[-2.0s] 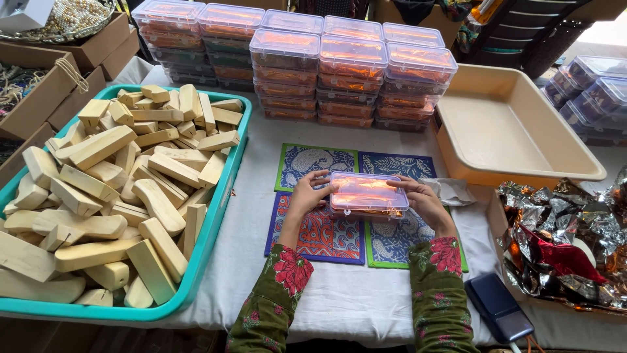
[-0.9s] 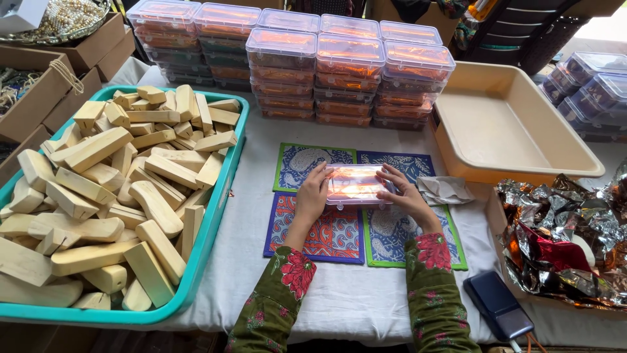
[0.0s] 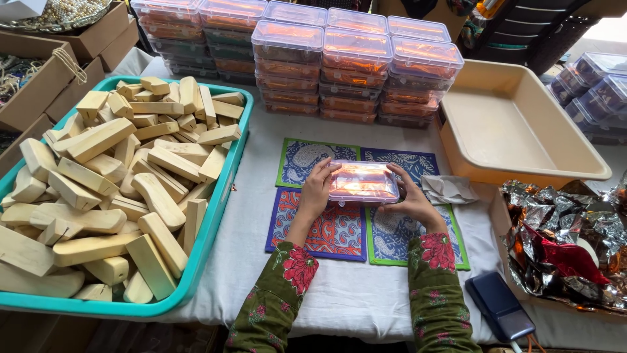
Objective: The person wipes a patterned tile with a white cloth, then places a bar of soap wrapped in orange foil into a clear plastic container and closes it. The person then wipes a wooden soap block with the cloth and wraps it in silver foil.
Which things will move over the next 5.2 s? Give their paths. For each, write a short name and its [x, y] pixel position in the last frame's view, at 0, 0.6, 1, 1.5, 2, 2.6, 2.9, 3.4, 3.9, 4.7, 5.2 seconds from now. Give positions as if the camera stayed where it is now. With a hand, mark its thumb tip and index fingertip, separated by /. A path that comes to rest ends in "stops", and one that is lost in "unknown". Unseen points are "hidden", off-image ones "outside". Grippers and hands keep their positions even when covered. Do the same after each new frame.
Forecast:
white cloth: [450, 189] [450, 189] [450, 189] [450, 189] [450, 189] [404, 169] [379, 180] [349, 177] [375, 170] [410, 176] [397, 173]
left hand: [330, 173]/[338, 164] [329, 174]/[340, 166] [330, 173]/[337, 161] [330, 172]/[339, 163] [318, 163]/[321, 156] [326, 162]/[331, 157] [325, 168]/[323, 159] [323, 167]/[324, 166] [331, 168]/[329, 165] [347, 176]/[342, 156] [335, 168]/[347, 171]
right hand: [380, 213]/[385, 165] [379, 213]/[387, 167] [391, 214]/[399, 160] [375, 217]/[383, 164] [402, 181]/[416, 160] [423, 166]/[421, 158] [420, 165]/[429, 155] [335, 195]/[336, 170] [365, 181]/[360, 162] [401, 172]/[408, 160] [388, 174]/[403, 157]

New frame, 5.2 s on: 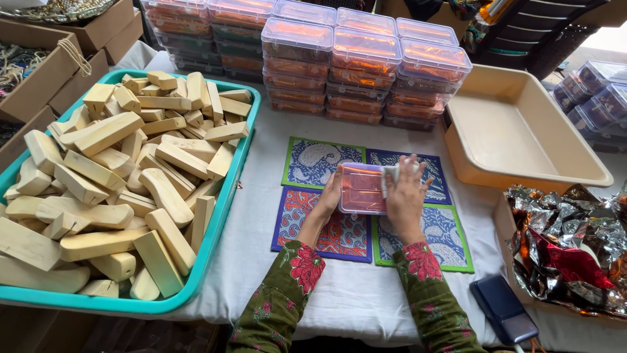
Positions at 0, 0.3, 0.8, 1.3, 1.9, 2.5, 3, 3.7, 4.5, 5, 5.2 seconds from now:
clear plastic container with orange foil contents: [372, 189] [377, 190] [373, 189] [374, 190] [375, 190] [380, 183] [366, 133] [211, 62] [213, 71] [231, 92] [237, 90]
white cloth: [400, 175] [352, 178] [388, 182] [426, 177] [443, 192] stops
left hand: [339, 167]/[349, 171] [329, 165]/[350, 170] [347, 174]/[350, 176] [352, 186]/[348, 173] [352, 187]/[347, 172] [378, 204]/[392, 186] [362, 157]/[374, 141] [211, 80]/[221, 59] [214, 74]/[216, 76] [234, 94]/[224, 90] [237, 93]/[230, 92]
right hand: [391, 175]/[406, 159] [337, 197]/[346, 169] [380, 182]/[396, 166] [430, 174]/[433, 172] [401, 176]/[407, 163] [414, 179]/[409, 176] [427, 175]/[415, 172] [411, 174]/[408, 172] [394, 174]/[394, 172] [387, 175]/[390, 170] [387, 175]/[390, 170]

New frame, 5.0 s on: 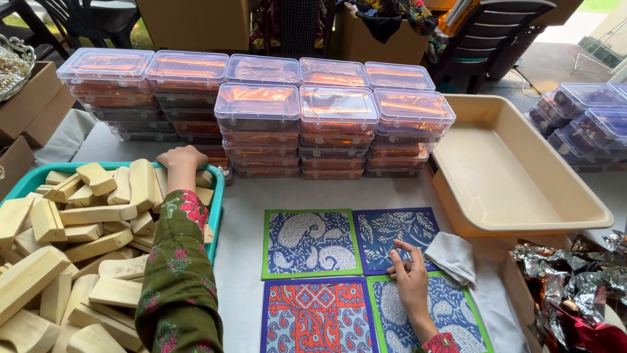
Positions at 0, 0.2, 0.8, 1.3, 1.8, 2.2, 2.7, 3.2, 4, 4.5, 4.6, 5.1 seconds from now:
clear plastic container with orange foil contents: [199, 164] [206, 159] [211, 148] [212, 145] [200, 155] stops
white cloth: [452, 257] [452, 257] [452, 257] [452, 257] [452, 257] [452, 257] [452, 257] [437, 248] [367, 261] [372, 270] stops
left hand: [203, 158]/[191, 154] [207, 156]/[199, 153] [223, 160]/[211, 145] [223, 156]/[212, 139] [187, 112]/[188, 100] [152, 63]/[120, 56] [337, 234]/[315, 227] [375, 302]/[365, 291] [367, 282]/[353, 261] [369, 291]/[364, 264] [363, 283]/[362, 262] [383, 311]/[379, 281]
right hand: [393, 253]/[395, 242] [393, 252]/[395, 242] [391, 251]/[396, 241] [390, 251]/[396, 240] [380, 249]/[385, 237] [375, 247]/[379, 233] [379, 258]/[381, 245] [429, 258]/[453, 242] [368, 287]/[368, 256] [384, 273]/[377, 249] [390, 275]/[382, 247] [390, 268]/[400, 246]

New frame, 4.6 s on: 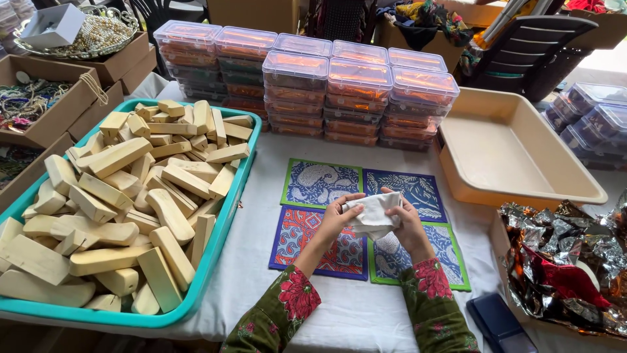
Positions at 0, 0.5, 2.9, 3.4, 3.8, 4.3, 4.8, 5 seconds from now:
white cloth: [374, 214] [371, 217] [373, 217] [360, 208] [355, 206] [358, 205] [386, 195] [386, 195]
pale wooden block: [227, 154] [227, 154] [227, 154] [227, 154] [227, 154] [224, 151] [341, 196] [341, 216]
left hand: [363, 209]/[364, 197] [378, 236]/[377, 213] [375, 239]/[376, 220] [359, 213]/[352, 208] [330, 181]/[324, 169] [246, 152]/[240, 145] [362, 206]/[354, 201] [367, 227]/[361, 211]
right hand: [387, 210]/[383, 189] [388, 206]/[398, 187] [576, 224]/[584, 217] [369, 224]/[363, 202] [360, 210]/[360, 204] [363, 209]/[362, 203] [389, 198]/[391, 196] [395, 196]/[394, 198]

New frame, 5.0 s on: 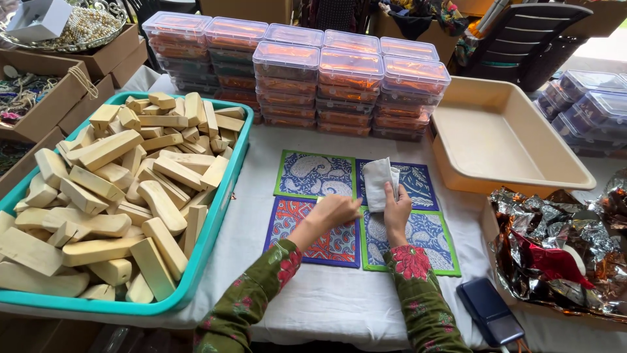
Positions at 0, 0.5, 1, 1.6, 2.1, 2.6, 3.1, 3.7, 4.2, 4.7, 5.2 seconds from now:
white cloth: [379, 183] [382, 184] [401, 173] [369, 195] [392, 195] [360, 195] [384, 196] [367, 199] [405, 192] [362, 204] [383, 200]
pale wooden block: [216, 171] [217, 166] [216, 166] [342, 178] [345, 182] hidden hidden [359, 178] [392, 213] [366, 175] [373, 205]
left hand: [360, 214]/[354, 199] [219, 162]/[204, 140] [219, 165]/[199, 137] [334, 180]/[327, 171] [337, 183]/[336, 178] [349, 198]/[348, 186] [376, 220]/[376, 203] [361, 204]/[334, 165] [383, 222]/[382, 208] [363, 203]/[340, 171] [367, 199]/[362, 188]
right hand: [388, 183]/[387, 186] [396, 181]/[388, 185] [408, 176]/[411, 166] [384, 186]/[385, 173] [412, 186]/[435, 183] [390, 181]/[395, 166] [391, 183]/[384, 180] [375, 183]/[364, 183] [407, 182]/[401, 186] [372, 184]/[360, 181] [388, 182]/[379, 187]

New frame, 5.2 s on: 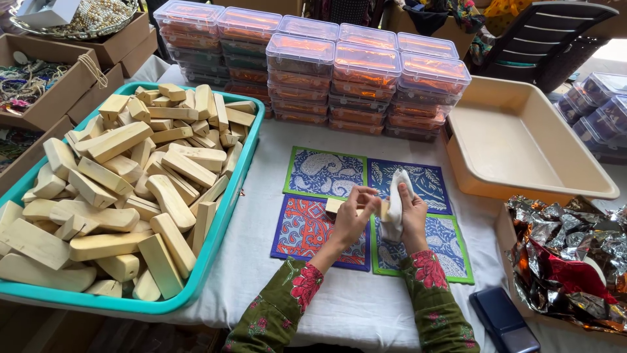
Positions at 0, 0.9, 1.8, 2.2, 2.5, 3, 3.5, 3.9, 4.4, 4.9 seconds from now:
white cloth: [396, 204] [372, 208] [385, 208] [377, 208] [401, 201] [384, 209] [392, 198] [381, 200] [408, 199] [383, 206]
pale wooden block: [337, 207] [337, 207] [337, 207] [337, 207] [337, 207] [337, 207] [347, 212] [368, 196] [394, 208] [366, 192]
pale wooden block: [386, 209] [365, 178] [366, 182] [367, 184] [391, 218] [381, 197] [368, 200] stops
left hand: [381, 203]/[376, 191] [366, 208]/[347, 169] [387, 224]/[368, 179] [377, 215]/[357, 172] [384, 211]/[383, 199] [390, 222]/[380, 187] [361, 219]/[361, 187] [375, 202]/[366, 190] [390, 229]/[392, 201] [378, 205]/[358, 167]
right hand: [402, 185]/[392, 189] [379, 189]/[369, 186] [401, 188]/[384, 185] [385, 189]/[373, 190] [406, 186]/[399, 189] [397, 191]/[378, 186] [401, 186]/[395, 186] [402, 187]/[385, 171] [423, 184]/[402, 176] [389, 187]/[377, 184]

